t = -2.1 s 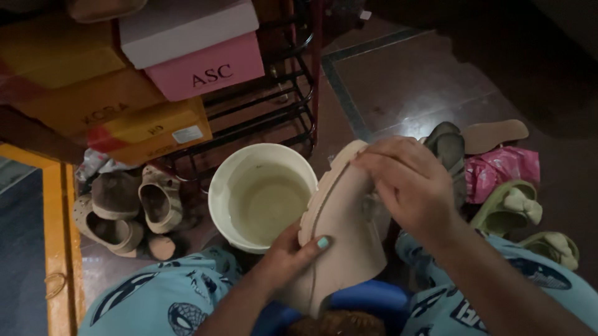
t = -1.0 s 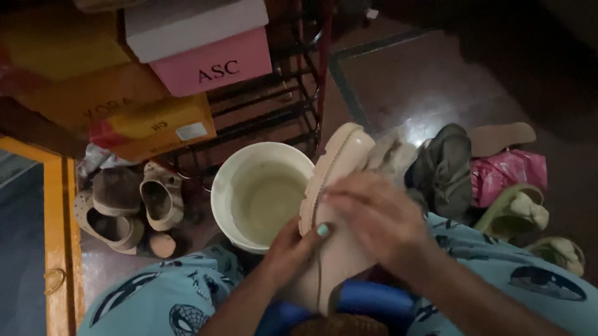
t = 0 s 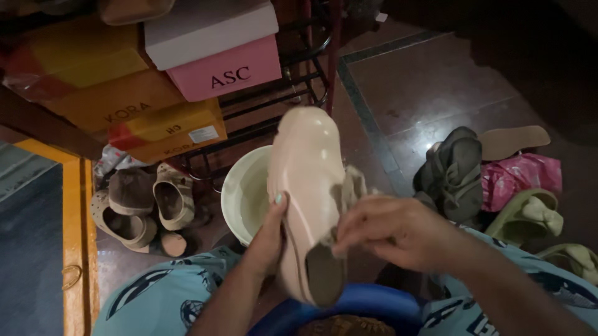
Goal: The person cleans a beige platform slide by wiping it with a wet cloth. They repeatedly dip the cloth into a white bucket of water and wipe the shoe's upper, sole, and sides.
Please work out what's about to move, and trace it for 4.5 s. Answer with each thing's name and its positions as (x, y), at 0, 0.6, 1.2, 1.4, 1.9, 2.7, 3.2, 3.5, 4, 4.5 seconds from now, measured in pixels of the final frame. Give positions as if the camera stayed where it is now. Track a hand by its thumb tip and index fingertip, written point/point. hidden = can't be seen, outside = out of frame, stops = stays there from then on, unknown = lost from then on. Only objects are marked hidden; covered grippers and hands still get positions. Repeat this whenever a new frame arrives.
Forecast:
beige platform slide: (308, 201) (347, 225) (327, 190) (355, 176) (321, 172) (333, 190) (341, 194) (337, 192) (314, 170) (341, 171)
small grey-beige wiping cloth: (353, 191) (395, 166) (373, 242) (380, 246) (349, 274) (377, 130) (368, 122) (367, 127) (330, 188) (399, 161)
left hand: (281, 194)/(308, 196) (315, 203)/(341, 209) (286, 178)/(306, 177) (306, 195)/(304, 196) (272, 178)/(307, 169) (281, 182)/(326, 169) (290, 182)/(332, 173) (292, 186)/(328, 176) (270, 183)/(297, 167) (324, 201)/(336, 188)
right hand: (358, 244)/(338, 250) (371, 161)/(375, 149) (360, 196)/(371, 188) (371, 180)/(384, 178) (340, 236)/(335, 211) (375, 142)/(378, 113) (375, 139)/(365, 123) (366, 163)/(355, 136) (340, 195)/(333, 172) (391, 140)/(394, 131)

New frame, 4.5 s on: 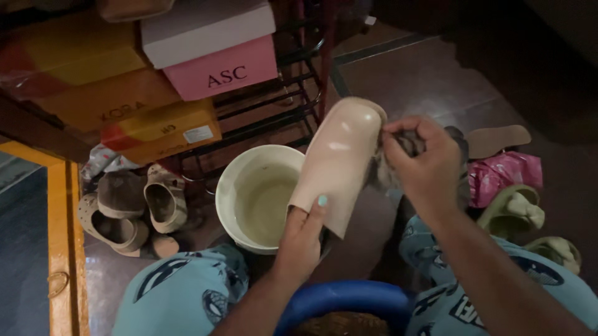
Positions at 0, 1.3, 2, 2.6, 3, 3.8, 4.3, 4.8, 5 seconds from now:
beige platform slide: (336, 170) (312, 183) (294, 157) (329, 177) (325, 175) (328, 170) (330, 178) (333, 178) (325, 173)
small grey-beige wiping cloth: (392, 159) (359, 175) (330, 216) (365, 173) (352, 180) (361, 180) (366, 180) (365, 135) (358, 149)
left hand: (320, 200)/(332, 187) (300, 201)/(312, 189) (258, 183)/(281, 164) (297, 189)/(319, 177) (285, 189)/(307, 174) (300, 198)/(319, 199) (303, 202)/(327, 194) (304, 197)/(328, 188) (294, 193)/(316, 182)
right hand: (384, 138)/(388, 130) (351, 170)/(351, 158) (321, 214)/(319, 205) (349, 169)/(342, 155) (350, 169)/(340, 157) (340, 204)/(324, 189) (354, 169)/(343, 158) (370, 141)/(364, 130) (335, 197)/(324, 182)

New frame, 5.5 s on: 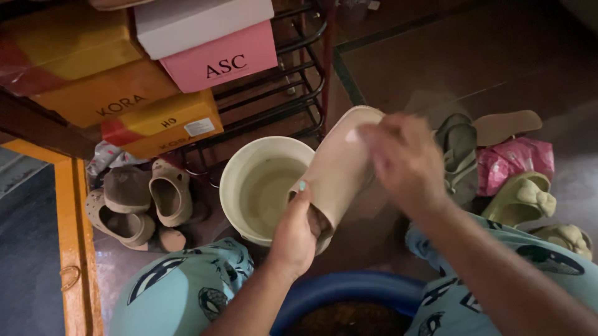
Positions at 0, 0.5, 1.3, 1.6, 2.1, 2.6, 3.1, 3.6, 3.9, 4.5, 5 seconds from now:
beige platform slide: (338, 173) (312, 163) (326, 177) (322, 165) (325, 172) (346, 164) (338, 175) (329, 163) (321, 160) (319, 172) (295, 144)
small grey-beige wiping cloth: (349, 175) (331, 209) hidden hidden (383, 141) (360, 161) (337, 181) (313, 202) (332, 220) (352, 129) (329, 176)
left hand: (303, 189)/(324, 175) (267, 177)/(299, 161) (340, 210)/(333, 227) (337, 214)/(333, 198) (351, 215)/(341, 214) (343, 231)/(350, 213) (349, 223)/(344, 198) (320, 207)/(327, 184) (285, 195)/(305, 174) (292, 179)/(306, 165) (270, 171)/(285, 154)
right hand: (377, 144)/(366, 131) (323, 202)/(318, 188) (367, 146)/(357, 129) (334, 205)/(316, 191) (380, 135)/(371, 119) (328, 214)/(311, 198) (393, 129)/(382, 112) (324, 209)/(315, 191) (335, 214)/(319, 195) (351, 146)/(349, 124) (332, 223)/(321, 190)

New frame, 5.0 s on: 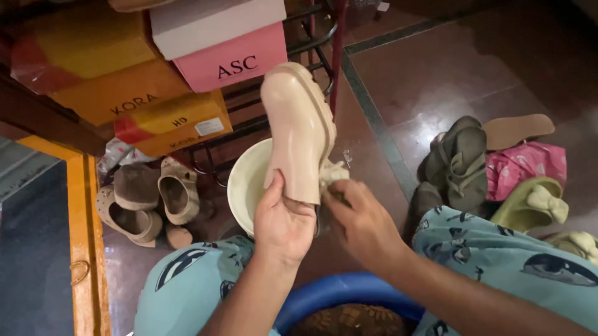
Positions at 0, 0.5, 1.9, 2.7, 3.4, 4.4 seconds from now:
beige platform slide: (299, 145) (286, 139) (319, 187) (299, 169) (292, 170) (284, 159)
small grey-beige wiping cloth: (333, 177) (330, 246) (414, 254) (329, 205) (337, 196) (336, 198)
left hand: (274, 171)/(289, 154) (250, 166)/(267, 150) (318, 204)/(325, 210) (300, 185)/(292, 183) (294, 183)/(290, 183) (298, 176)/(295, 182)
right hand: (336, 224)/(325, 191) (331, 250)/(327, 239) (384, 254)/(372, 221) (351, 226)/(325, 205) (336, 224)/(312, 205) (335, 206)/(326, 187)

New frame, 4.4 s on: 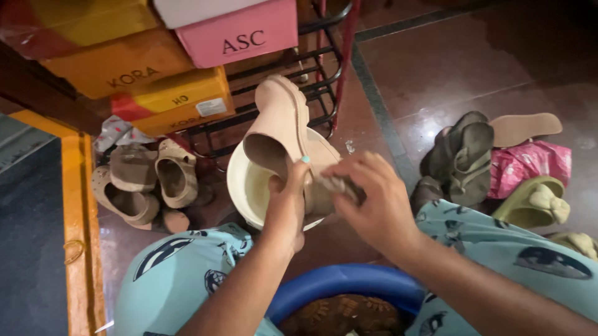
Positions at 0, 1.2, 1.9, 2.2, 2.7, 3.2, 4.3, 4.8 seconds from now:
beige platform slide: (288, 145) (302, 160) (316, 135) (311, 137) (361, 139) (373, 141) (368, 154) (363, 158)
small grey-beige wiping cloth: (341, 185) (317, 202) (344, 174) (337, 208) (400, 137) (439, 109) (362, 162) (379, 163)
left hand: (302, 162)/(298, 169) (298, 164)/(331, 175) (321, 170)/(316, 168) (313, 164)/(308, 160) (355, 196)/(325, 157) (354, 216)/(324, 159) (340, 220)/(327, 161) (347, 214)/(327, 157)
right hand: (339, 193)/(331, 174) (332, 230)/(317, 209) (341, 177)/(340, 163) (338, 218)/(326, 197) (391, 143)/(403, 123) (434, 103)/(437, 92) (363, 169)/(359, 153) (371, 166)/(379, 132)

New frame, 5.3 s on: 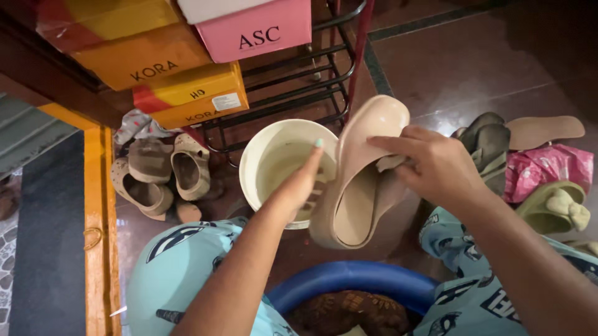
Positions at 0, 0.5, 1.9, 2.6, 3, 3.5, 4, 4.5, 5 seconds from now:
beige platform slide: (360, 170) (347, 165) (354, 190) (370, 171) (362, 157) (334, 152) (351, 163) (317, 148) (380, 178)
small grey-beige wiping cloth: (391, 163) (400, 151) (365, 136) (409, 113) (397, 104) (343, 179) (380, 147) (323, 198) (424, 115)
left hand: (318, 145)/(329, 172) (334, 154)/(332, 167) (341, 187)/(326, 179) (349, 178)/(337, 172) (352, 177)/(336, 167) (316, 162)/(321, 170) (343, 172)/(346, 183) (293, 144)/(315, 157) (366, 195)/(360, 207)
right hand: (406, 166)/(376, 137) (394, 163)/(387, 133) (375, 155)/(368, 110) (415, 127)/(410, 94) (406, 115)/(400, 86) (345, 195)/(337, 167) (373, 139)/(362, 126) (333, 221)/(320, 208) (419, 120)/(422, 101)

